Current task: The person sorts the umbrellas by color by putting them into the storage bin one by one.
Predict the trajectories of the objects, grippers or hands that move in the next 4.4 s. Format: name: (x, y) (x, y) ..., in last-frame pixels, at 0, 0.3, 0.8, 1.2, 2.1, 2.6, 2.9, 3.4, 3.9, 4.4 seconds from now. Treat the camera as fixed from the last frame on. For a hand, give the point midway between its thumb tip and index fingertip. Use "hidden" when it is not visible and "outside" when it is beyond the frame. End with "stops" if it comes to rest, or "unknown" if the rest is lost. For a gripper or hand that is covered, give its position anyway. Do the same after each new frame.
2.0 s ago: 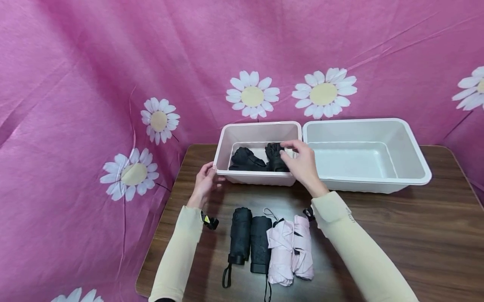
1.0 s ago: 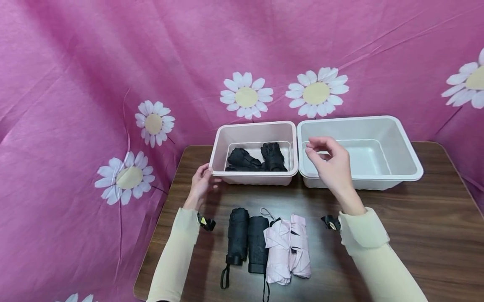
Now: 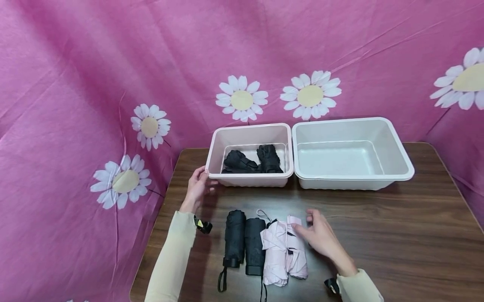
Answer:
slim pink folded umbrella: (296, 247) (296, 247) (296, 247) (297, 247) (321, 240) (325, 242) (325, 242) (326, 241) (327, 240) (327, 237)
right hand: (307, 220) (304, 230) (301, 235) (303, 236) (327, 232) (332, 240) (333, 240) (333, 240) (333, 239) (332, 235)

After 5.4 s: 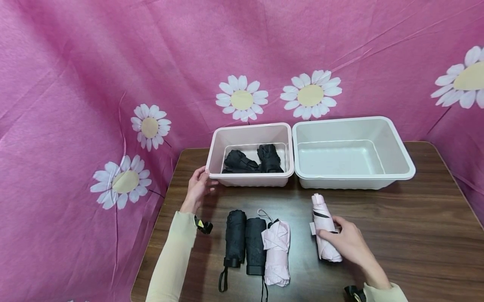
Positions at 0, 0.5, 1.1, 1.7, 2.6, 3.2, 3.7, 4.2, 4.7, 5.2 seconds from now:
slim pink folded umbrella: (325, 228) (323, 222) (327, 211) (332, 193) (332, 167) (329, 158) (326, 154) (323, 152) (320, 150) (319, 149)
right hand: (331, 227) (326, 218) (331, 206) (338, 194) (342, 161) (339, 152) (334, 150) (332, 148) stops

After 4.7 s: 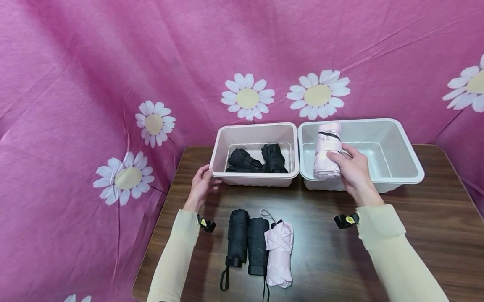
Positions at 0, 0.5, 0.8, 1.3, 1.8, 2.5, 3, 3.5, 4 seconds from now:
slim pink folded umbrella: (327, 151) (326, 150) (314, 162) stops
right hand: (340, 147) (340, 147) (343, 148) (347, 146) (339, 167) (303, 222) (296, 238) (290, 244) (288, 245)

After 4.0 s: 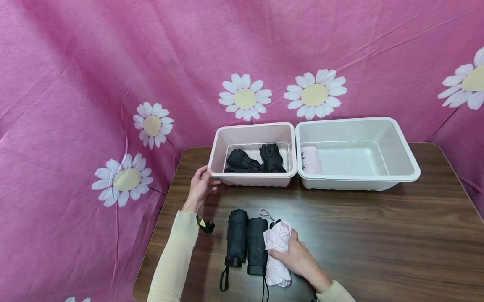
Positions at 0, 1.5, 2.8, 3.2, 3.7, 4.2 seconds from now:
bulky pink folded umbrella with strap: (278, 253) (280, 252) (285, 245) (286, 242) (287, 238) (288, 234)
right hand: (286, 244) (289, 244) (292, 236) (292, 234) (294, 229) (295, 227)

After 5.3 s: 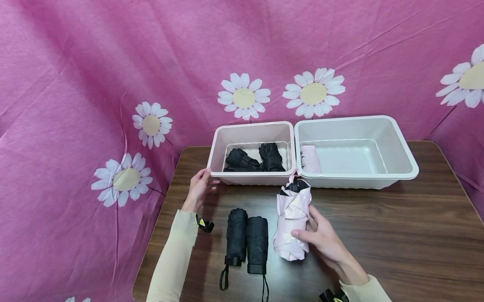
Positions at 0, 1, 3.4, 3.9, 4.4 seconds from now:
bulky pink folded umbrella with strap: (293, 221) (320, 194) hidden hidden hidden
right hand: (300, 219) (330, 194) unknown

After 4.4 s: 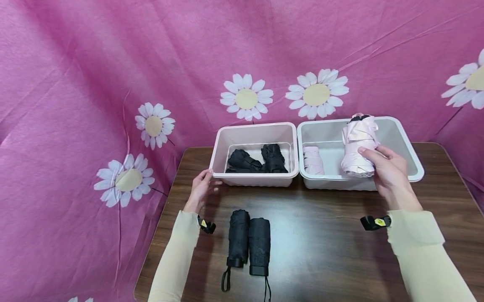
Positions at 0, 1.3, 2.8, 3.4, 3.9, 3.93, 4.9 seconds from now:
black folded umbrella: (259, 247) (259, 247) (259, 245) (259, 246) (267, 246) (267, 247) (279, 248)

